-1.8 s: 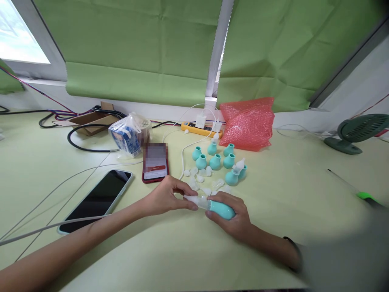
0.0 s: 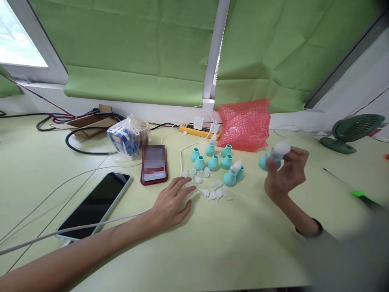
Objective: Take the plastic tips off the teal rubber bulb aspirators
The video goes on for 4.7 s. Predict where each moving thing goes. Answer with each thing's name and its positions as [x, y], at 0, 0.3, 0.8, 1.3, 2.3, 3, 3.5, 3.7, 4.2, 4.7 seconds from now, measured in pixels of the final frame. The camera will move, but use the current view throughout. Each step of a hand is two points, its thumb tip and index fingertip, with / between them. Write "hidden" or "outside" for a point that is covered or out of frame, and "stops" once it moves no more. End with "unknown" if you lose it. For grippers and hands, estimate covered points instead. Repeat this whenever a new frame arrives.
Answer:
teal rubber bulb aspirator: [269, 161] [248, 162] stops
white plastic nozzle tip: [284, 147] [254, 146] [256, 150] stops
left hand: [189, 200]/[196, 189] [188, 199]/[195, 191] [191, 200]/[196, 193] [191, 203]/[198, 199] [194, 200]/[195, 203] [195, 200]/[198, 194] [191, 197]/[194, 195] [192, 197]/[196, 194] [198, 205]/[201, 203] [200, 207]/[199, 205]
right hand: [268, 159]/[275, 154] [254, 153]/[254, 154] [249, 158]/[253, 154] [251, 158]/[268, 149] [205, 206]/[194, 197] [207, 215]/[206, 214] [206, 213]/[201, 209] [207, 213]/[201, 208] [205, 211]/[202, 207] [203, 213]/[200, 203]

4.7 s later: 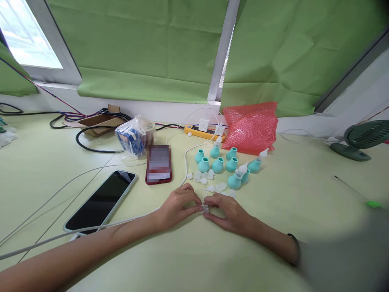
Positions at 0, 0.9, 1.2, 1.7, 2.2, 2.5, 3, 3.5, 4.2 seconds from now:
right hand: [207, 215]/[204, 205] [206, 214]/[202, 210] [207, 214]/[205, 206] [207, 214]/[203, 211] [207, 213]/[201, 208] [207, 214]/[204, 206] [207, 214]/[204, 209] [208, 214]/[205, 206] [217, 198]/[215, 189]

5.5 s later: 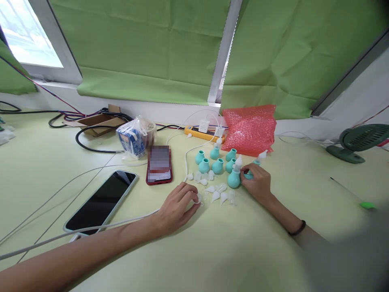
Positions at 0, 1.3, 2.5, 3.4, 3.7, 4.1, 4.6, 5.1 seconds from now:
teal rubber bulb aspirator: [249, 174] [219, 205] [219, 207] [220, 210] [219, 211] [222, 212] [231, 208] [228, 214]
clear plastic connector tube: [198, 200] [198, 196] [202, 207] [203, 210] [204, 212] [205, 214] [212, 203] [208, 211]
left hand: [197, 202]/[197, 203] [197, 199]/[202, 192] [200, 212]/[207, 205] [200, 214]/[205, 208] [200, 219]/[206, 213] [199, 214]/[208, 207] [197, 204]/[208, 191] [211, 192]/[210, 186]
right hand: [242, 170]/[243, 173] [221, 216]/[222, 208] [215, 210]/[213, 201] [209, 215]/[208, 205] [207, 218]/[206, 210] [209, 215]/[208, 211] [219, 207]/[219, 201] [216, 214]/[215, 208]

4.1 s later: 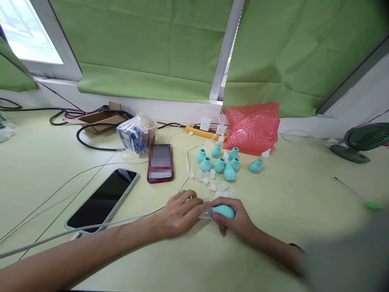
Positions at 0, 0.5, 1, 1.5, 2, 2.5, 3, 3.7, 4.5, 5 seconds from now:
teal rubber bulb aspirator: [224, 212] [233, 208] [230, 214] [229, 207] [226, 212] [224, 211] [225, 210] [254, 169] [243, 176] [243, 176]
clear plastic connector tube: [207, 213] [214, 202] [210, 210] [210, 201] [208, 206] [207, 210] [208, 210] [258, 161] [250, 169] [250, 169]
white plastic nozzle tip: hidden hidden [211, 176] [195, 200] [197, 204] [198, 210] [200, 210] [260, 155] [253, 165] [253, 165]
clear plastic connector tube: hidden hidden hidden hidden [194, 193] [194, 193] [194, 193] [196, 193] [197, 199] [197, 203]
left hand: [200, 213]/[210, 206] [198, 203]/[210, 190] [213, 191]/[212, 185] [199, 205]/[201, 197] [199, 209]/[204, 202] [197, 215]/[201, 212] [197, 218]/[208, 206] [190, 200]/[198, 197] [193, 203]/[199, 196] [195, 206]/[200, 200]
right hand: [211, 214]/[210, 210] [221, 206]/[221, 201] [218, 214]/[217, 208] [217, 205]/[218, 199] [210, 214]/[212, 204] [208, 217]/[209, 207] [210, 218]/[212, 209] [254, 164]/[261, 157] [215, 206]/[209, 198] [212, 199]/[206, 193]

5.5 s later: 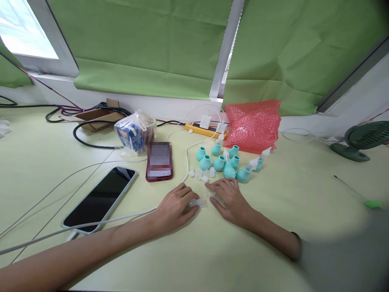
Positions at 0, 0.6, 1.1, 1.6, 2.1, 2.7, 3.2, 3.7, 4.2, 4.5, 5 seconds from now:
left hand: [197, 206]/[199, 200] [197, 206]/[199, 201] [197, 206]/[199, 201] [200, 208]/[202, 203] [200, 208]/[202, 203] [200, 208]/[201, 201] [200, 209]/[200, 203] [199, 208]/[199, 209] stops
right hand: [212, 197]/[205, 189] [212, 197]/[207, 194] [211, 198]/[209, 200] [205, 206]/[202, 207] [207, 208]/[202, 207] [207, 208]/[202, 207] [208, 208]/[202, 206] [208, 208]/[203, 207] [208, 210]/[202, 209] stops

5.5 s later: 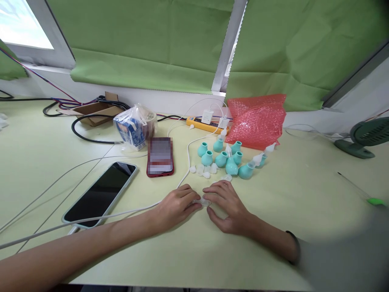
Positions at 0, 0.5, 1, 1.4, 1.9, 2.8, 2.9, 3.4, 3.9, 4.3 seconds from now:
clear plastic connector tube: [204, 201] [203, 201] [203, 202] [204, 202] [203, 202] [201, 201] [203, 201] [205, 203] [187, 184] [199, 195]
teal rubber bulb aspirator: [207, 159] [207, 159] [207, 159] [207, 159] [207, 159] [207, 159] [207, 159] [207, 159] [194, 205] [194, 206]
left hand: [201, 204]/[202, 203] [201, 204]/[201, 203] [201, 204]/[202, 203] [201, 205]/[202, 203] [201, 205]/[202, 202] [201, 204]/[201, 202] [201, 204]/[203, 200] [200, 204]/[205, 197] [183, 189]/[189, 178] [197, 207]/[202, 189]
right hand: [211, 208]/[204, 201] [214, 212]/[206, 209] [214, 212]/[205, 202] [211, 213]/[205, 199] [212, 214]/[204, 200] [215, 216]/[205, 203] [216, 211]/[206, 200] [206, 156]/[208, 151] [197, 208]/[198, 198] [203, 200]/[203, 189]

